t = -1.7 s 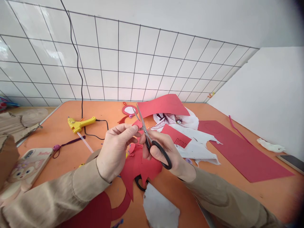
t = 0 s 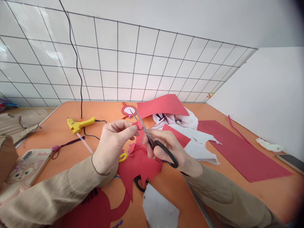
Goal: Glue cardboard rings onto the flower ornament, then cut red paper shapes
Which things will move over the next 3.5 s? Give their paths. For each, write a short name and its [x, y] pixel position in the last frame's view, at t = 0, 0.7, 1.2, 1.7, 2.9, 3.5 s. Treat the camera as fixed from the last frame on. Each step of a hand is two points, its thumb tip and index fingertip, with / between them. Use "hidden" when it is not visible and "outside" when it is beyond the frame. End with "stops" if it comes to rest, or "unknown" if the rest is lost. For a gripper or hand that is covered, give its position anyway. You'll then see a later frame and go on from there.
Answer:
right hand: [152, 150]/[147, 148] [151, 152]/[147, 148] [152, 152]/[149, 148] [153, 152]/[150, 148] [155, 160]/[151, 150] [152, 157]/[152, 150]

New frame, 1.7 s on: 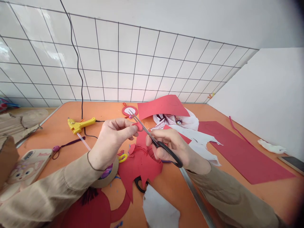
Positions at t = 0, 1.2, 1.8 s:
right hand: [154, 153]/[151, 149] [156, 161]/[151, 151] [152, 158]/[153, 151]

